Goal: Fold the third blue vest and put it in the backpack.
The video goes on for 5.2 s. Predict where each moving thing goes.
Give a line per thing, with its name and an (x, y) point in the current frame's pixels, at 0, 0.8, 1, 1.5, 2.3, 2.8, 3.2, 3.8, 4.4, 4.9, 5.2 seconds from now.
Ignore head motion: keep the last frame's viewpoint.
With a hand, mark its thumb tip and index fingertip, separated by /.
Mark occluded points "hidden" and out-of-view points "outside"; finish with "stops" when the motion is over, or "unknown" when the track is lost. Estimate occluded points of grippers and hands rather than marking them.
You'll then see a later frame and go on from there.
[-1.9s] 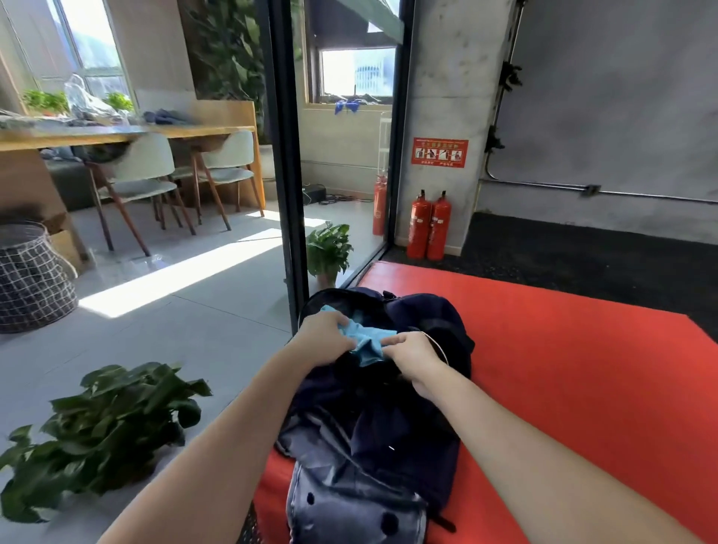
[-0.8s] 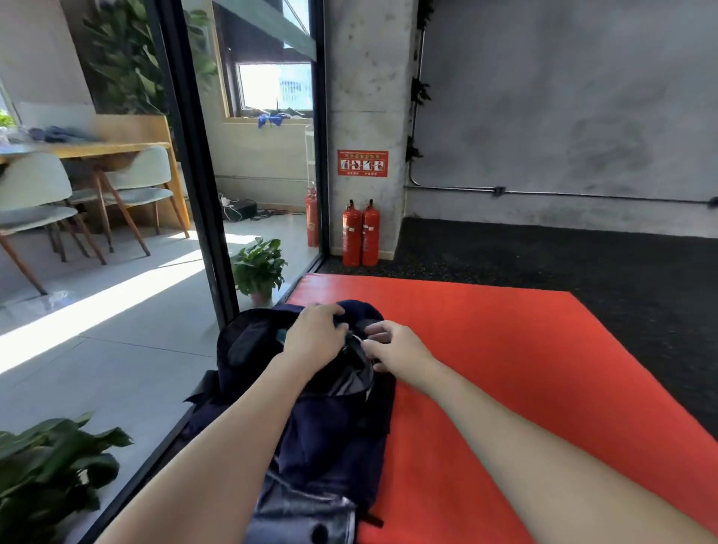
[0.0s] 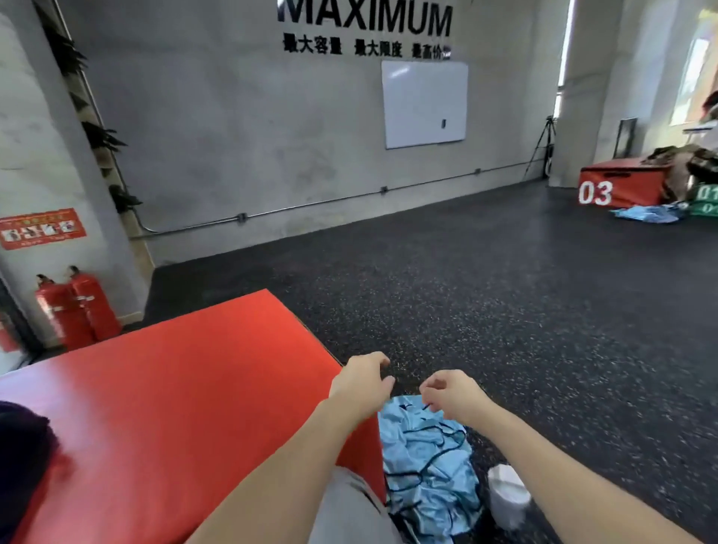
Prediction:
light blue vest with black trim: (426, 460) (426, 460) (426, 460) (419, 455) (436, 393) (398, 274) (254, 234) (124, 315) (167, 380) (169, 397) (165, 395)
left hand: (391, 377)/(389, 363) (424, 463)/(419, 450) (418, 471)/(415, 453) (410, 465)/(418, 461) (417, 309)/(426, 304) (316, 95)/(330, 92) outside outside (153, 395)/(165, 379) (211, 453)/(213, 435) (219, 432)/(215, 440)
right hand: (426, 393)/(423, 399) (445, 461)/(444, 461) (433, 470)/(429, 463) (421, 478)/(433, 475) (447, 299)/(445, 300) (423, 133)/(420, 135) (329, 48)/(330, 49) (170, 162)/(174, 163) (208, 370)/(212, 364) (234, 463)/(231, 447) (227, 422)/(231, 422)

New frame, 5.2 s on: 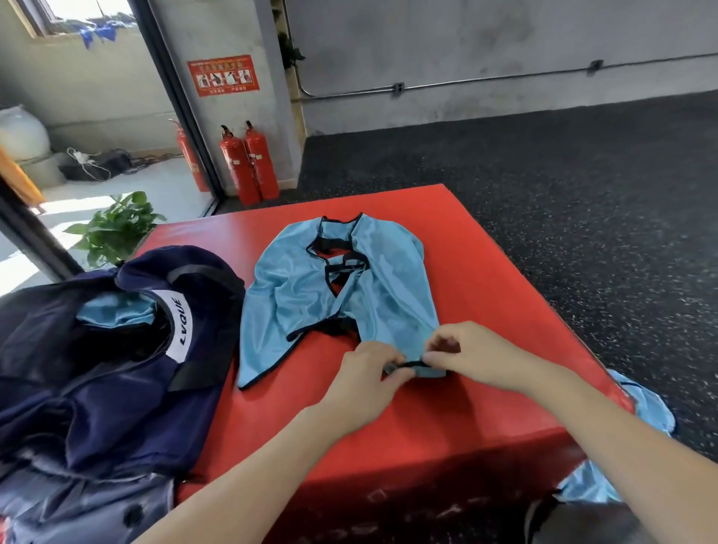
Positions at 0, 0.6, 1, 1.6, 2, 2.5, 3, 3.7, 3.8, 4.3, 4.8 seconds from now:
light blue vest with black trim: (342, 292) (338, 281) (352, 250) (413, 182) (380, 205) (376, 300) (375, 297) (379, 299) (378, 301) (377, 305) (377, 315)
left hand: (412, 368)/(405, 374) (391, 304)/(397, 304) (343, 95)/(358, 90) outside outside (267, 249)/(287, 244) (342, 330)/(358, 316) (365, 351)/(383, 336) (368, 358)/(378, 343) (371, 348)/(358, 346) (314, 341)/(309, 323)
right hand: (422, 359)/(427, 360) (431, 306)/(419, 296) (453, 105)/(439, 104) outside outside (449, 253)/(446, 249) (393, 330)/(430, 336) (385, 348)/(395, 355) (387, 350)/(396, 354) (384, 358)/(389, 359) (462, 342)/(462, 339)

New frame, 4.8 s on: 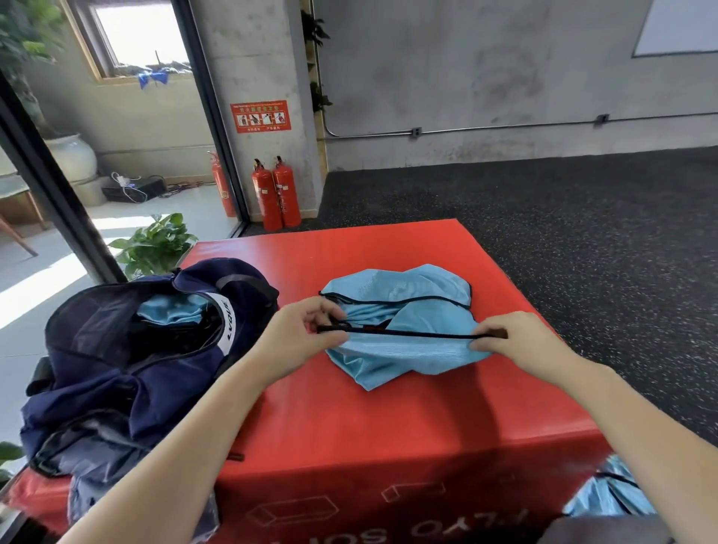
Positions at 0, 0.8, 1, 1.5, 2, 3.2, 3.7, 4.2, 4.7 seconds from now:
light blue vest with black trim: (398, 322) (400, 357) (400, 355) (398, 356) (408, 359) (403, 355) (404, 363) (400, 355) (401, 356)
left hand: (346, 338)/(343, 322) (334, 444)/(323, 438) (342, 400)/(334, 394) (365, 307)/(369, 297) (393, 303)/(389, 288) (294, 394)/(314, 402) (344, 451)/(336, 433) (334, 422)/(329, 425) (302, 414)/(314, 410)
right hand: (471, 350)/(472, 346) (481, 411)/(496, 414) (456, 376)/(474, 388) (412, 299)/(410, 291) (416, 292)/(416, 296) (507, 379)/(492, 387) (505, 416)/(500, 416) (501, 398)/(502, 398) (503, 412)/(496, 402)

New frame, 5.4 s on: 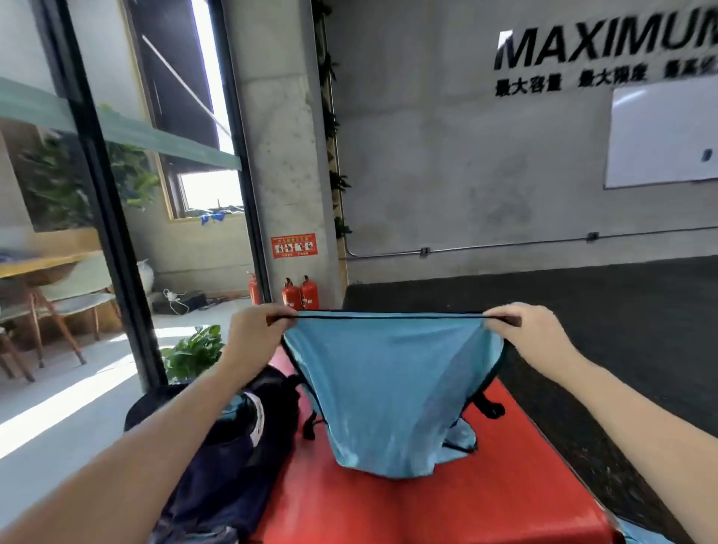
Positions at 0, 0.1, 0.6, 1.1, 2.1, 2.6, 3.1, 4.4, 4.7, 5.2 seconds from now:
light blue vest with black trim: (393, 387) (389, 358) (371, 297) (378, 366) (391, 371) (372, 240) (385, 407) (416, 510) (413, 499) (413, 499)
left hand: (292, 321)/(300, 315) (282, 266)/(288, 260) (220, 114)/(217, 117) (257, 261)/(256, 250) (321, 289)/(320, 292) (285, 201)/(291, 198) (285, 435)/(293, 428) (322, 443)/(324, 448) (322, 429)/(324, 431) (325, 427)/(322, 421)
right hand: (486, 324)/(482, 320) (491, 270)/(487, 263) (508, 108)/(511, 109) (460, 243)/(476, 234) (451, 283)/(454, 286) (455, 199)/(456, 199) (494, 411)/(492, 411) (473, 439)/(474, 441) (472, 424)/(472, 420) (472, 430)/(473, 423)

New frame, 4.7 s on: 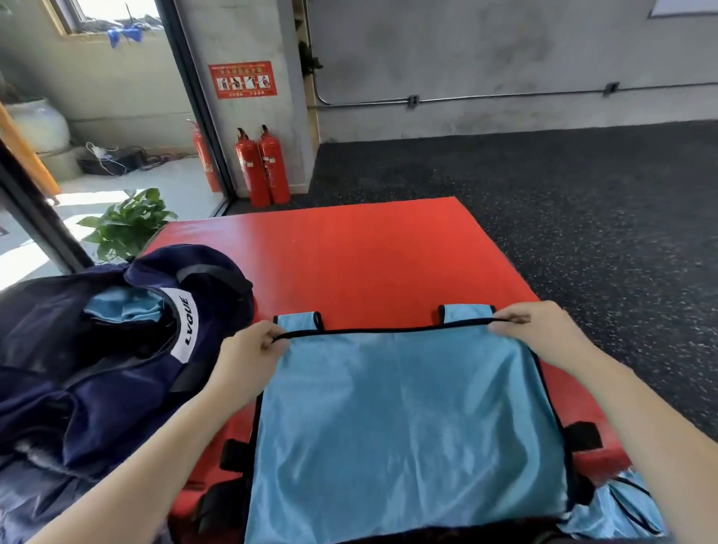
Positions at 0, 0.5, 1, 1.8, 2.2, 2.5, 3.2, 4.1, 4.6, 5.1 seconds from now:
light blue vest with black trim: (406, 424) (403, 413) (402, 404) (394, 398) (399, 395) (418, 346) (412, 315) (416, 330) (370, 352) (366, 352)
left hand: (282, 340)/(285, 342) (288, 332)/(284, 324) (282, 321)/(276, 321) (367, 411)/(354, 375) (346, 425)/(319, 380) (356, 349)/(343, 316) (414, 329)/(408, 308) (433, 423)/(434, 415) (293, 453)/(300, 440) (303, 463)/(287, 433)
right hand: (487, 330)/(489, 326) (479, 332)/(481, 322) (495, 302)/(497, 302) (425, 399)/(436, 360) (443, 394)/(455, 350) (450, 353)/(468, 324) (439, 349)/(451, 355) (472, 381)/(499, 404) (462, 422)/(450, 398) (462, 424)/(448, 406)

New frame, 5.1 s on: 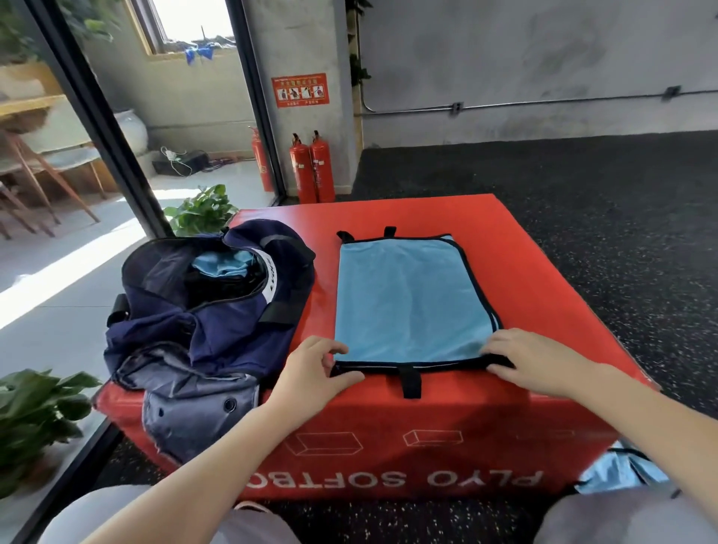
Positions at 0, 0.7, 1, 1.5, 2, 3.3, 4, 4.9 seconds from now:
light blue vest with black trim: (409, 303) (413, 302) (408, 303) (406, 301) (408, 306) (435, 366) (428, 354) (416, 353)
left hand: (359, 377)/(347, 355) (347, 387)/(341, 383) (347, 400)/(338, 399) (350, 365)/(348, 357) (355, 387)/(351, 368) (348, 339)/(348, 341) (351, 311)/(336, 320) (362, 313)/(364, 301)
right hand: (487, 367)/(476, 354) (353, 349)/(351, 352) (353, 349)/(343, 341) (375, 348)/(373, 341) (486, 373)/(485, 361) (506, 328)/(504, 337) (464, 304)/(469, 307) (401, 311)/(392, 299)

